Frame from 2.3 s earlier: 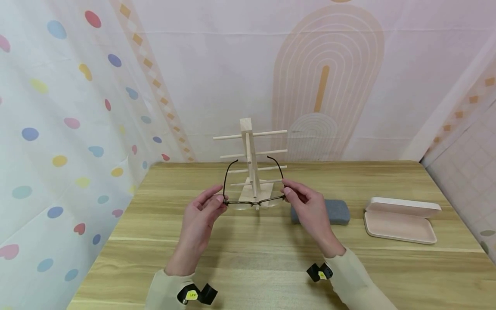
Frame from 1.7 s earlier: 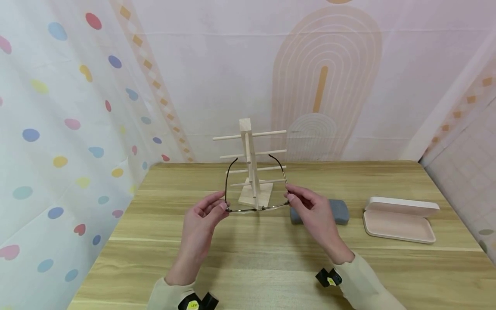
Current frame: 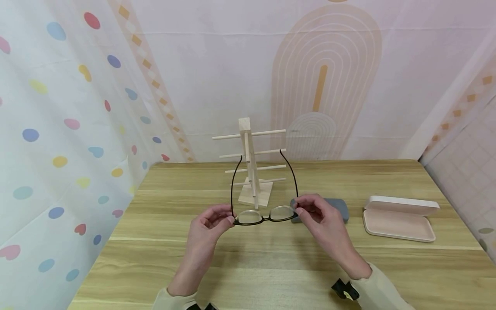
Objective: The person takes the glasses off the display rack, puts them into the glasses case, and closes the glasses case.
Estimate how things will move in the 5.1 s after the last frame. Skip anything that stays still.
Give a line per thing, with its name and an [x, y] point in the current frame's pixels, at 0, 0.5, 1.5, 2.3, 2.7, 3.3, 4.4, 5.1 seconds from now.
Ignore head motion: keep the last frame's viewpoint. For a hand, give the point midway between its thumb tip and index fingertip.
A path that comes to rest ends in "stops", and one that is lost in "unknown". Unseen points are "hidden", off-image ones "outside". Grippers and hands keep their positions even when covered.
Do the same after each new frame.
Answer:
black-framed glasses: [266, 219] [269, 218] [279, 215] [291, 212] [299, 211] [305, 214] stops
left hand: [223, 213] [225, 215] [234, 212] [246, 209] [253, 205] [261, 204] stops
right hand: [284, 205] [288, 208] [301, 208] [314, 209] [322, 210] [330, 206] [323, 211] [321, 214]

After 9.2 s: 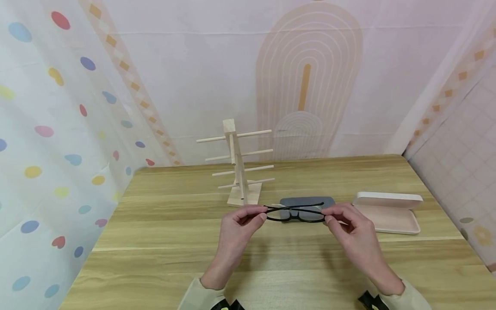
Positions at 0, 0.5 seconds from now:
right hand: [312, 214] [322, 210]

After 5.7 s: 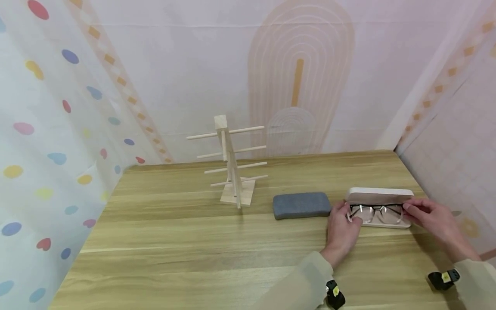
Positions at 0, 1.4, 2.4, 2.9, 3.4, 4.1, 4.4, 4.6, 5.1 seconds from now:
left hand: [341, 210] [345, 212] [338, 194] [343, 191] [343, 190] [345, 195] [347, 203] [347, 206] [344, 210]
right hand: [387, 206] [390, 206] [401, 191] [397, 191] [390, 191] [393, 198] [393, 204] [393, 207] [390, 212]

